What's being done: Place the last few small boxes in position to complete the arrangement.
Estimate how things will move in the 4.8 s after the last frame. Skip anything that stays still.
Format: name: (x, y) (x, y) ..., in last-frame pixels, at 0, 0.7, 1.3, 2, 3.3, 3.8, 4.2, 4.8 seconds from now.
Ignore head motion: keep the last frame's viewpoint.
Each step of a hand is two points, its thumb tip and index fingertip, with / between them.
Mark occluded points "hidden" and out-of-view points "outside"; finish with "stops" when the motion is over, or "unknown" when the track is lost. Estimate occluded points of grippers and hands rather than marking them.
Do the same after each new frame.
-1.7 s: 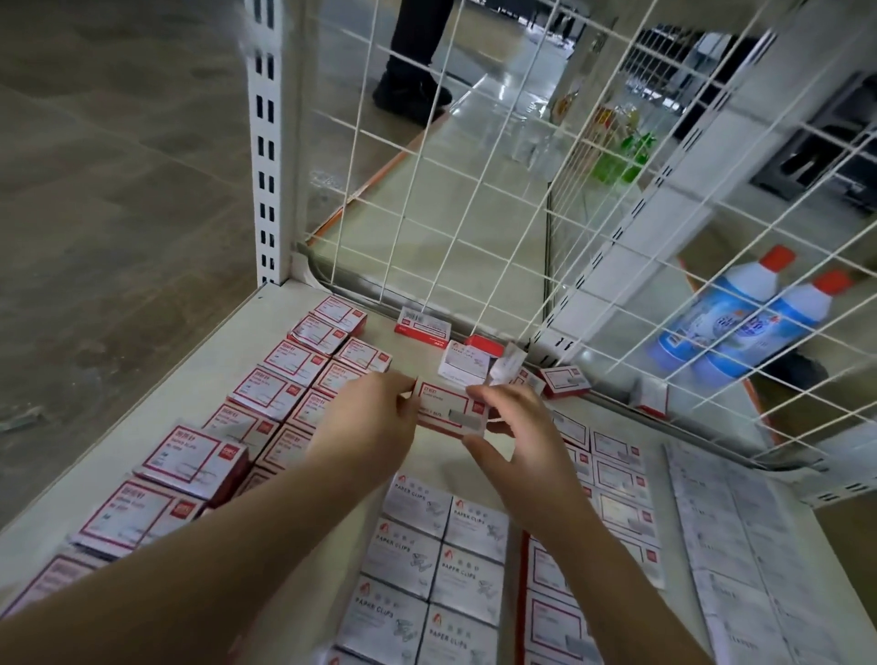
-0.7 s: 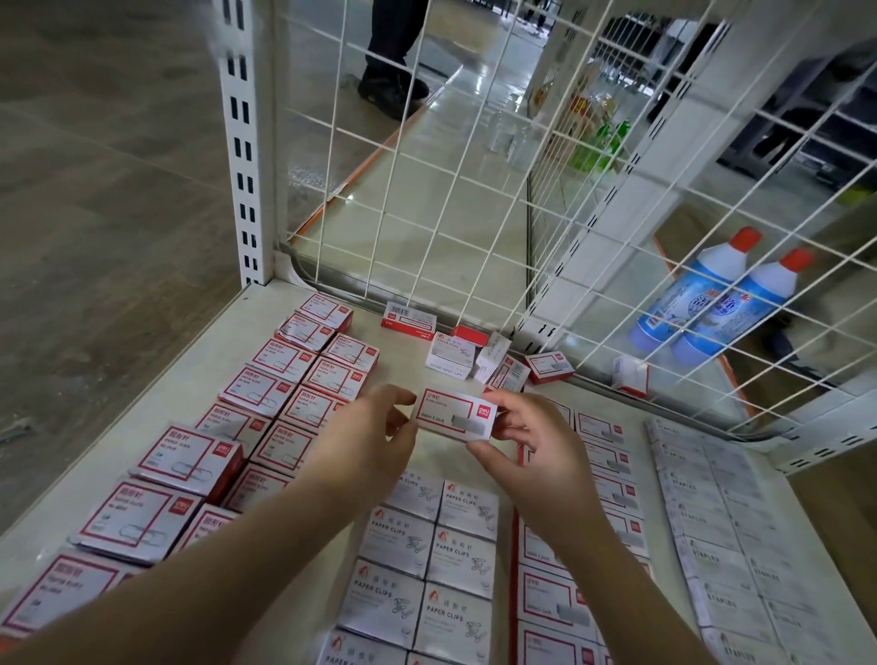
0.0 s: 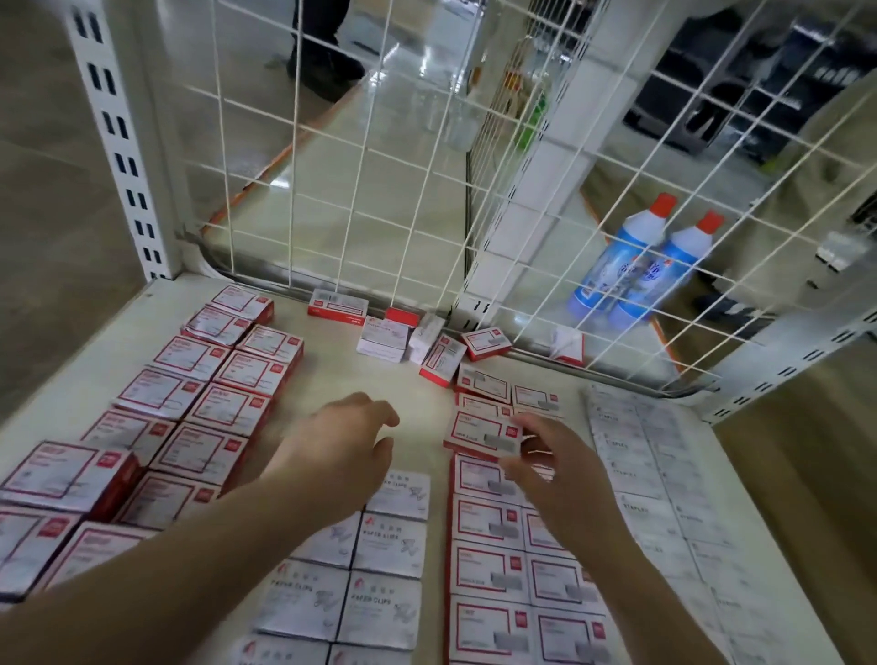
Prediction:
red and white staple box: (484, 433) (545, 436) (552, 399) (534, 376) hidden hidden hidden (517, 387)
red and white staple box: (484, 383) (484, 383) (484, 383) (484, 383) (479, 383) (476, 383) (477, 377) (472, 420)
left hand: (395, 418)/(405, 394) (474, 455)/(477, 429) (495, 439)/(501, 400) (503, 425)/(508, 394) (441, 390)/(450, 370) (440, 401)/(453, 376) (436, 400)/(446, 377) (434, 398)/(433, 391)
right hand: (495, 451)/(501, 412) (549, 448)/(555, 419) (564, 399)/(566, 406) (550, 374)/(547, 383) (481, 380)/(487, 354) (475, 385)/(470, 360) (474, 376)/(468, 367) (470, 422)/(473, 398)

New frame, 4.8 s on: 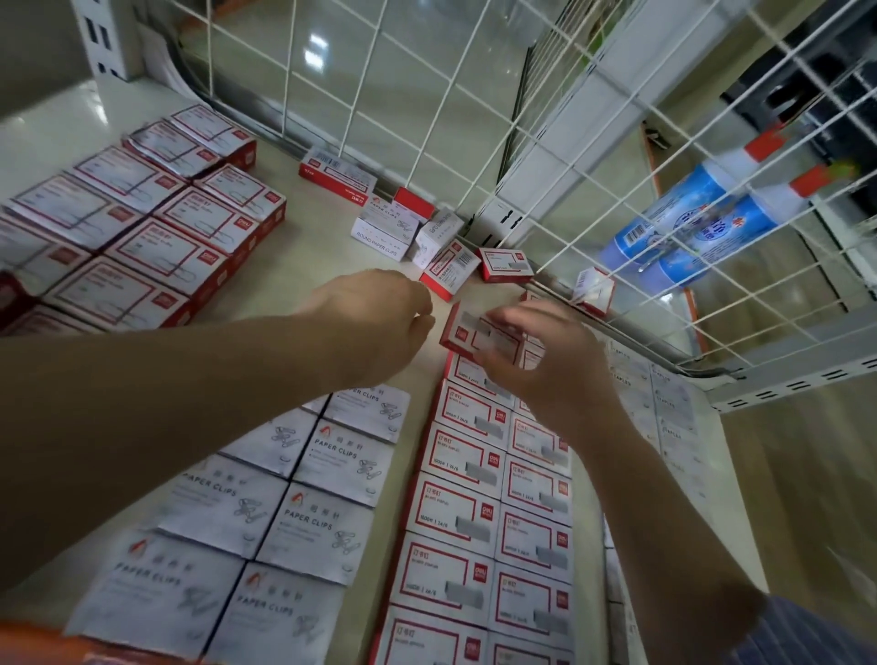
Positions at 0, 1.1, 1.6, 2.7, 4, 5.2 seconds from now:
red and white staple box: (481, 336) (435, 401) (463, 327) (448, 338) (488, 340) (492, 306)
left hand: (434, 305)/(434, 300) (423, 340)/(430, 350) (429, 338)/(436, 321) (405, 330)/(413, 340) (425, 329)/(433, 297) (455, 327)/(469, 297)
right hand: (471, 344)/(479, 319) (445, 376)/(427, 352) (475, 321)/(501, 259) (497, 335)/(478, 312) (498, 375)/(505, 329) (511, 326)/(509, 290)

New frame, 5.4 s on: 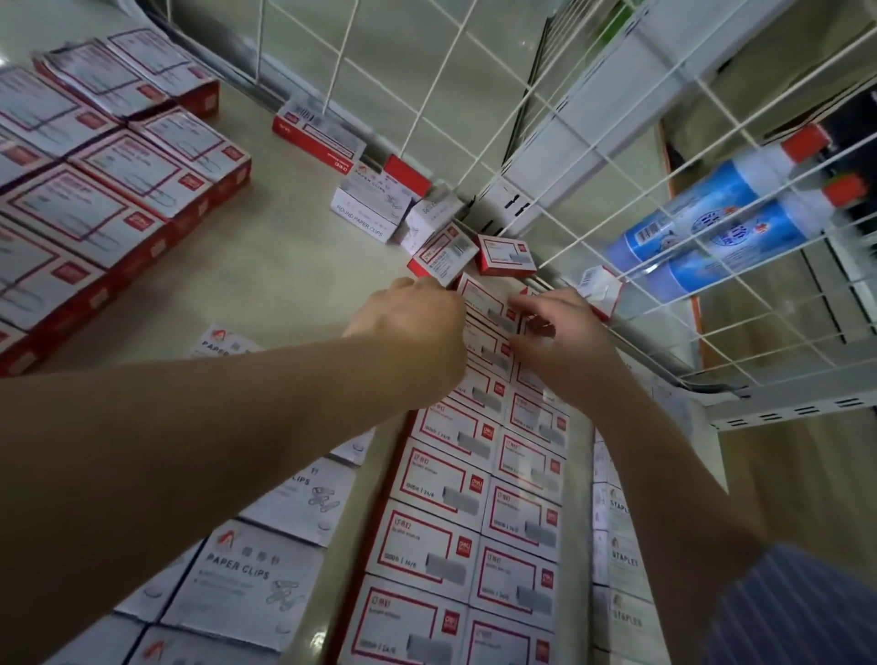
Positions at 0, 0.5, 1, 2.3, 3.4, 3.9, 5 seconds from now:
red and white staple box: (443, 255) (443, 255) (443, 255) (479, 307) (384, 414) (427, 380) (417, 389)
left hand: (447, 328)/(461, 299) (457, 323)/(464, 302) (398, 301)/(408, 283) (327, 306)/(362, 290) (382, 375)/(391, 378) (385, 343)/(393, 340) (369, 353)/(373, 391)
right hand: (509, 326)/(508, 282) (510, 328)/(510, 287) (485, 295)/(490, 262) (449, 345)/(498, 267) (448, 426)/(454, 354) (455, 379)/(454, 369) (475, 373)/(459, 347)

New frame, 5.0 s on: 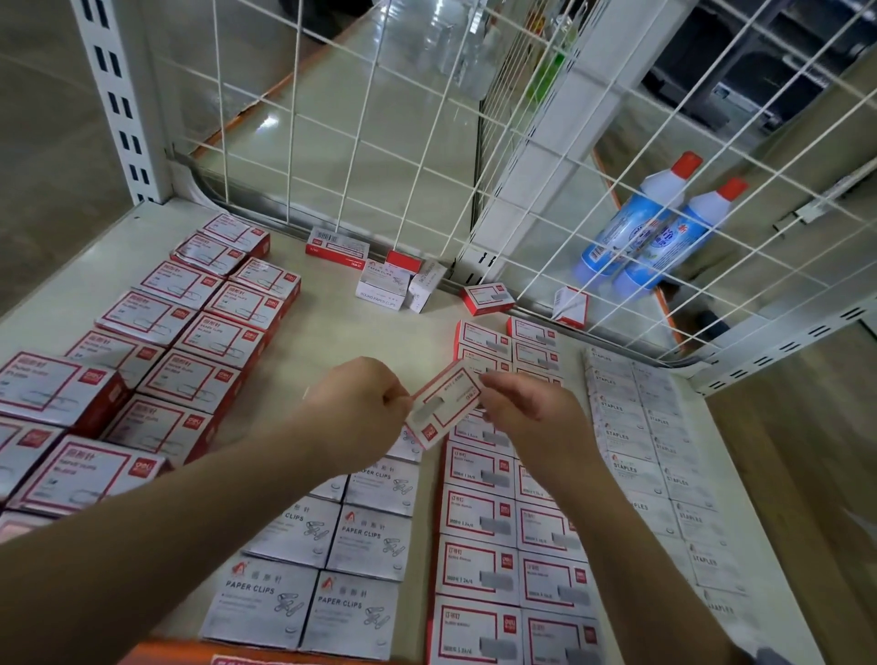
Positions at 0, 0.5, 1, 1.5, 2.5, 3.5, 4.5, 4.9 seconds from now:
red and white staple box: (445, 403) (439, 418) (430, 377) (437, 383) (465, 383) (523, 325) (509, 313) (512, 315)
left hand: (409, 385)/(417, 412) (440, 362)/(443, 366) (393, 340)/(405, 360) (396, 369)/(408, 360) (425, 371)/(430, 352) (447, 353)/(454, 334) (467, 344)/(478, 317) (468, 340)/(478, 320)
right hand: (481, 383)/(467, 369) (468, 379)/(450, 368) (418, 409)/(441, 362) (442, 413)/(456, 378) (485, 400)/(490, 346) (537, 337)/(534, 342) (525, 320)/(518, 312) (527, 323)/(520, 311)

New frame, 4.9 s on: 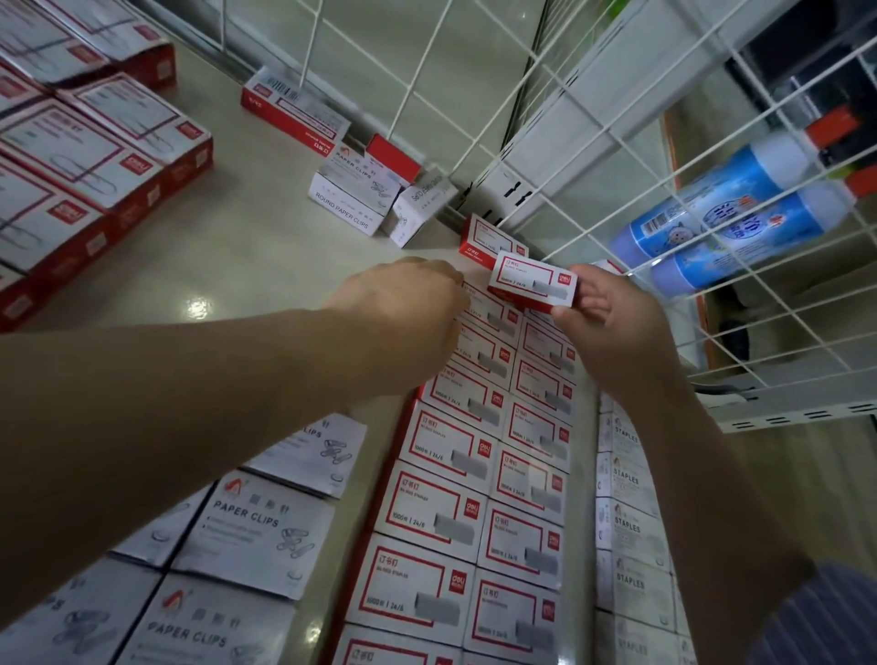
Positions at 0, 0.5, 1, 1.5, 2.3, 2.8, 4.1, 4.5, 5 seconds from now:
red and white staple box: (533, 282) (567, 282) (528, 270) (525, 273) (528, 263) (511, 257) (495, 271) stops
red and white staple box: (489, 241) (491, 246) (467, 227) (463, 227) (457, 227) (448, 228) (434, 224) stops
small white box: (421, 207) (421, 207) (421, 207) (418, 209) (413, 210) (414, 210) (401, 204) stops
left hand: (463, 305)/(484, 278) (462, 307)/(474, 288) (463, 309)/(475, 288) (467, 310)/(478, 290) (462, 316)/(465, 309) (443, 320)/(452, 306) (469, 313)/(483, 269) (475, 311)/(499, 260) (475, 309)/(492, 259)
right hand: (551, 299)/(545, 279) (586, 300)/(586, 276) (544, 285)/(544, 267) (543, 288)/(541, 265) (543, 275)/(544, 257) (529, 268)/(531, 250) (520, 287)/(511, 251) (529, 291)/(515, 263) (528, 293)/(518, 262)

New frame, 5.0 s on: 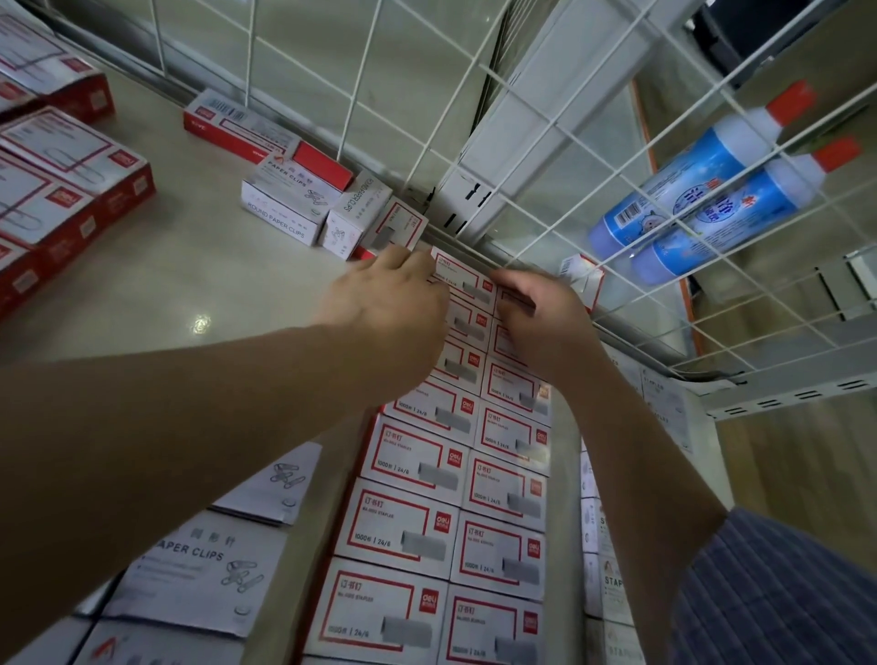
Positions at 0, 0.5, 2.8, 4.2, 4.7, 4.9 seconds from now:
small red and white box with open flap: (581, 280) (581, 280) (593, 305) (367, 340) (95, 283) (83, 262)
left hand: (440, 315)/(455, 263) (441, 326)/(457, 268) (483, 350)/(501, 323) (254, 335)/(311, 216) (97, 243)/(168, 168) (88, 246)/(147, 220)
right hand: (498, 294)/(488, 264) (501, 297)/(489, 267) (591, 309)/(604, 343) (423, 318)/(413, 346) (234, 229)/(209, 312) (220, 230)/(169, 240)

